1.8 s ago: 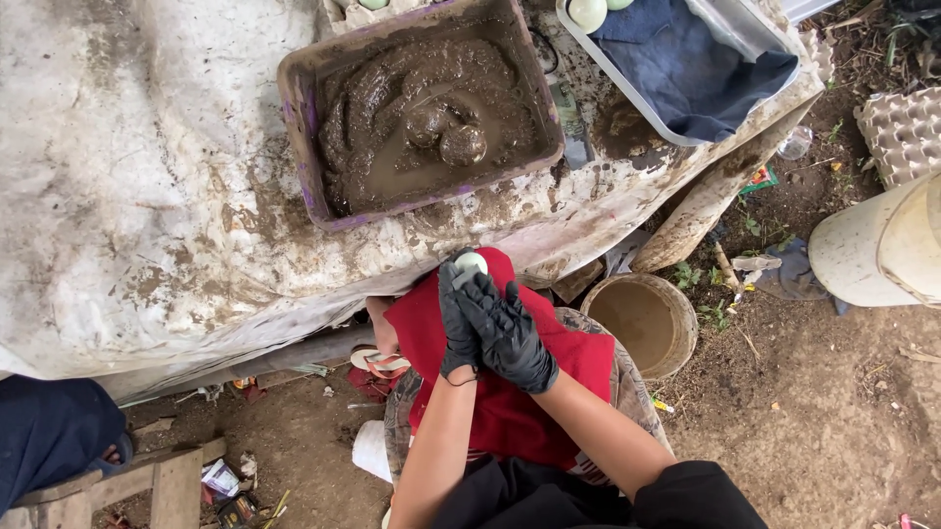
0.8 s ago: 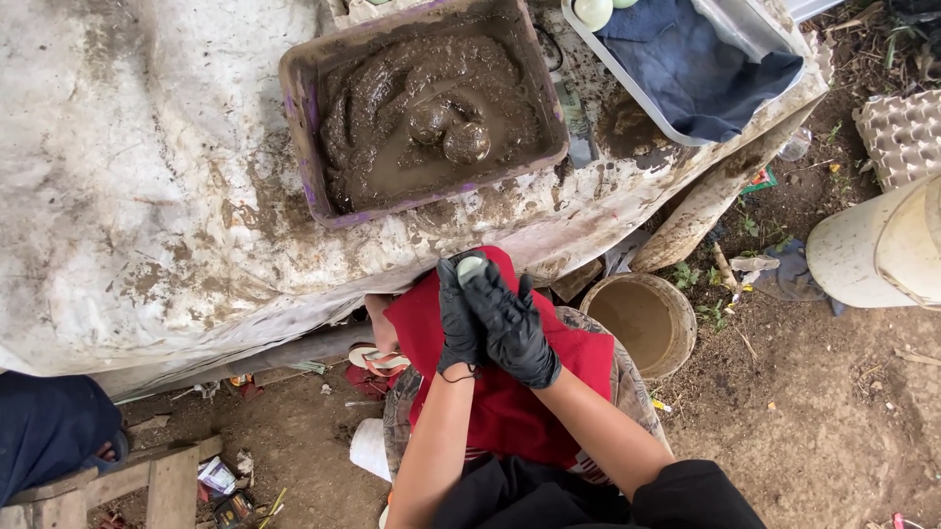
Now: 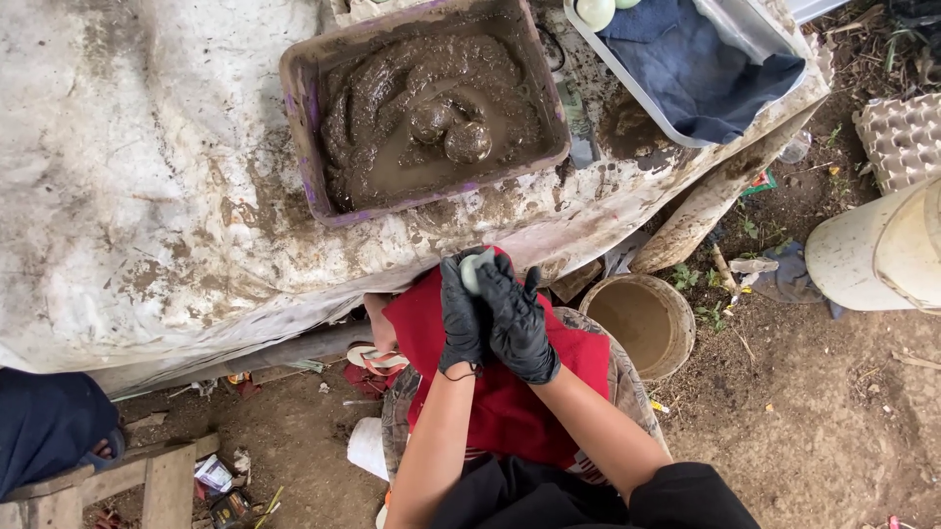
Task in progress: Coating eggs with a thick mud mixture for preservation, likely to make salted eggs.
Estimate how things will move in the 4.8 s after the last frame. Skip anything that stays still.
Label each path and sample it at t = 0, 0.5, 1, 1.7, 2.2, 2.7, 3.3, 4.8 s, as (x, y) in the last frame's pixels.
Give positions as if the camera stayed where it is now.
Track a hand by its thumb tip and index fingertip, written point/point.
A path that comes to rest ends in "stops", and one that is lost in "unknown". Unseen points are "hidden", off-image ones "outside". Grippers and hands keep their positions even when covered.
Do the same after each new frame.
small grey piece of sandpaper: (482, 260) (485, 258) (482, 261) (487, 257) (489, 255) (477, 260) (465, 275) (487, 258)
left hand: (463, 261)/(471, 244) (457, 262)/(477, 251) (483, 260)/(483, 246) (461, 264)/(474, 254) (464, 260)/(477, 248) (478, 255)/(468, 238) (471, 252)/(467, 238) (458, 263)/(477, 250)

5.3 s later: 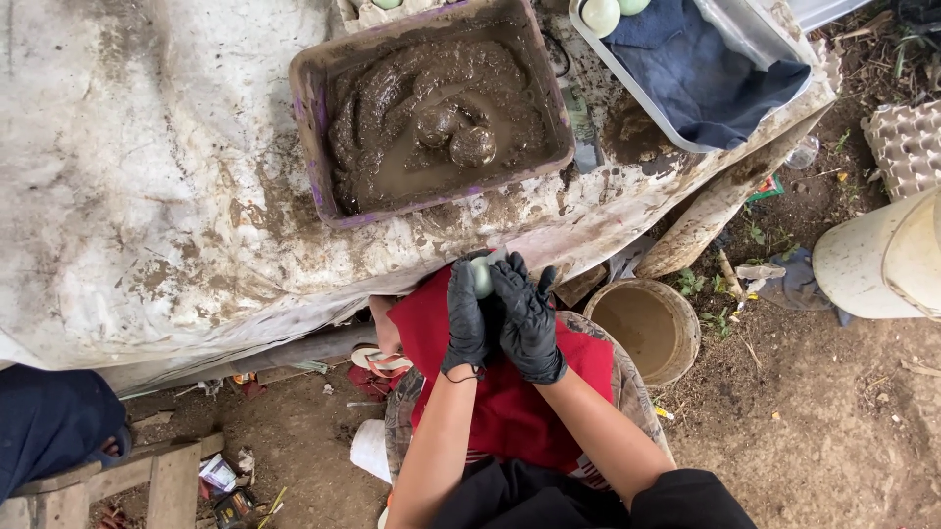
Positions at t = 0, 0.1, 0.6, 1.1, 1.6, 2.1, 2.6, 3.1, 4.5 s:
small grey piece of sandpaper: (497, 257) (473, 279) (478, 273) (481, 266) (473, 278) (469, 278) (476, 272) (479, 269) (469, 282)
right hand: (498, 310)/(483, 280) (487, 312)/(478, 285) (493, 304)/(487, 277) (494, 312)/(477, 284) (483, 311)/(473, 285) (502, 316)/(481, 285) (488, 315)/(471, 290) (492, 310)/(472, 288) (487, 328)/(468, 300)

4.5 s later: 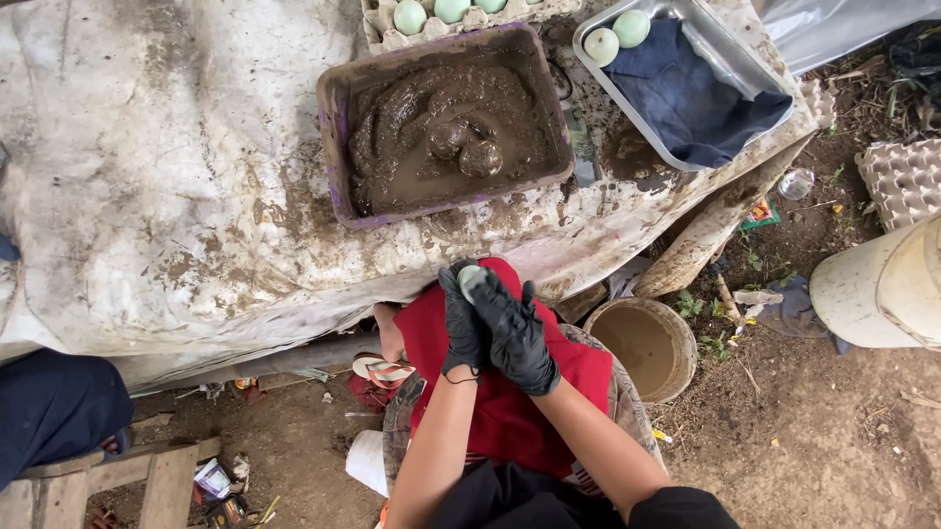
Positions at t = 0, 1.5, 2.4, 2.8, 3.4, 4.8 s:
right hand: (488, 325)/(471, 299) (495, 324)/(477, 296) (504, 322)/(479, 293) (504, 319)/(478, 290) (497, 326)/(470, 299) (492, 312)/(502, 285)

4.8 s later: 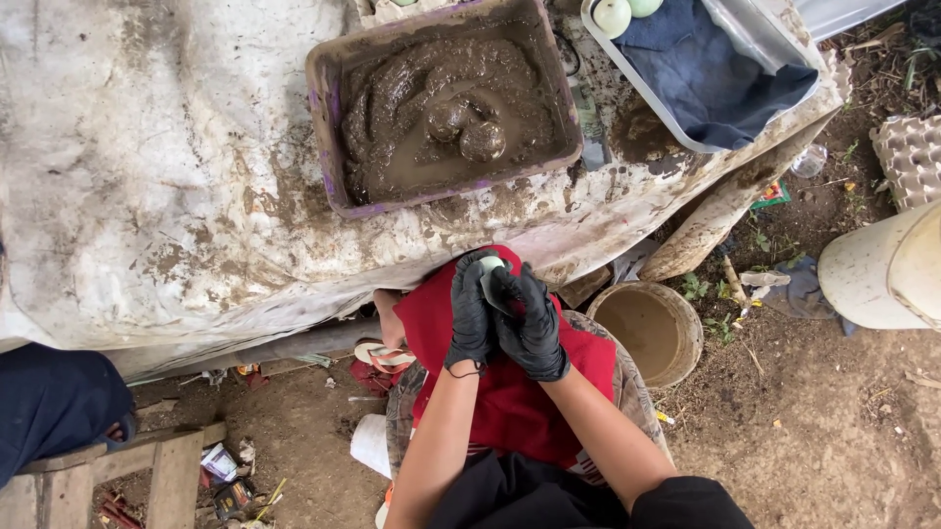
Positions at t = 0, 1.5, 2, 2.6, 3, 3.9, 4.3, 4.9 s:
pale green duck egg: (491, 269) (475, 269) (471, 265) (485, 279) (478, 268) (478, 277) (477, 264) (478, 287)
left hand: (479, 264)/(486, 258) (473, 258)/(475, 245) (463, 257)/(477, 247) (477, 263)/(483, 257) (480, 264)/(486, 253) (477, 269)/(476, 253) (459, 252)/(473, 243) (470, 262)/(485, 254)
right hand: (495, 304)/(506, 276) (500, 302)/(483, 268) (505, 302)/(479, 273) (513, 305)/(485, 272) (508, 298)/(487, 268) (505, 309)/(477, 279) (497, 308)/(470, 280) (499, 316)/(473, 288)

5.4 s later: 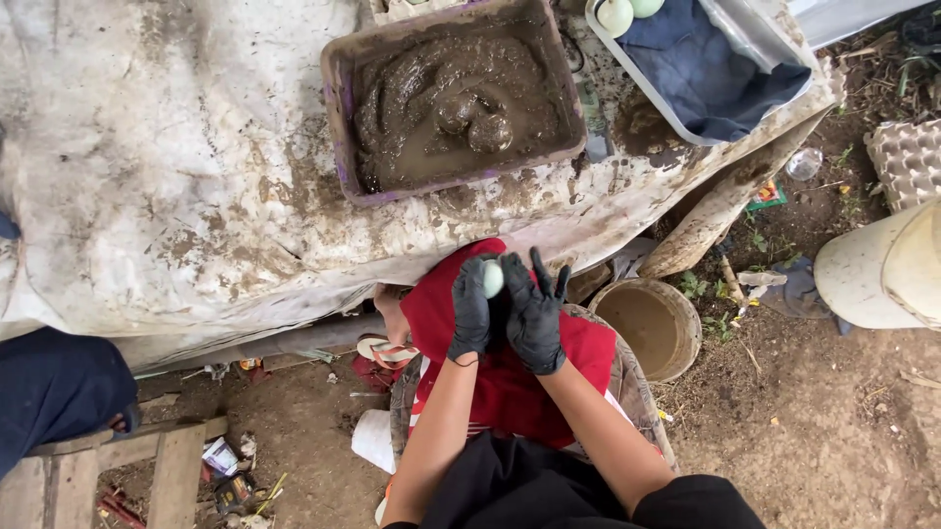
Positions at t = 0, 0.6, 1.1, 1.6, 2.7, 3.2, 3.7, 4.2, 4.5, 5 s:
pale green duck egg: (490, 278) (473, 265) (476, 268) (476, 266) (476, 276) stops

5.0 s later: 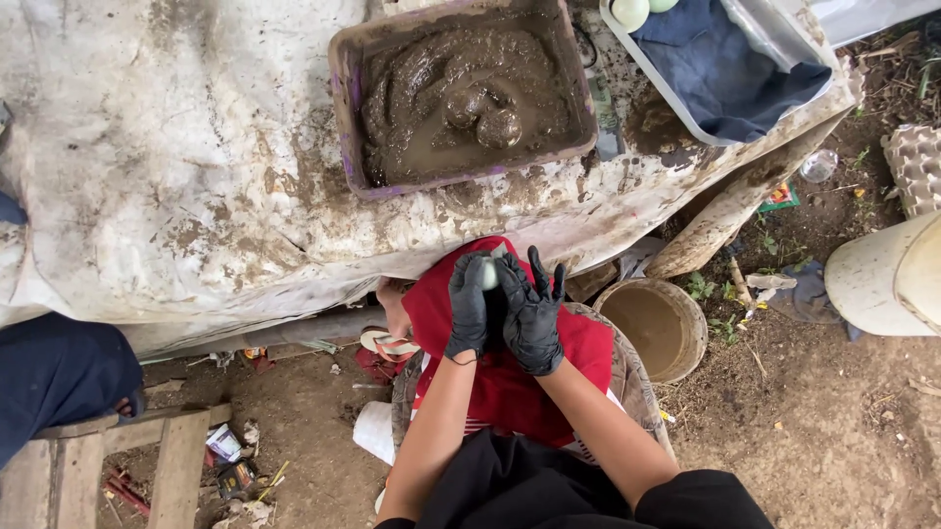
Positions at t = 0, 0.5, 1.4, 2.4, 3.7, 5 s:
small grey piece of sandpaper: (497, 253) (498, 251) (475, 274) (483, 275) (476, 276) (475, 277)

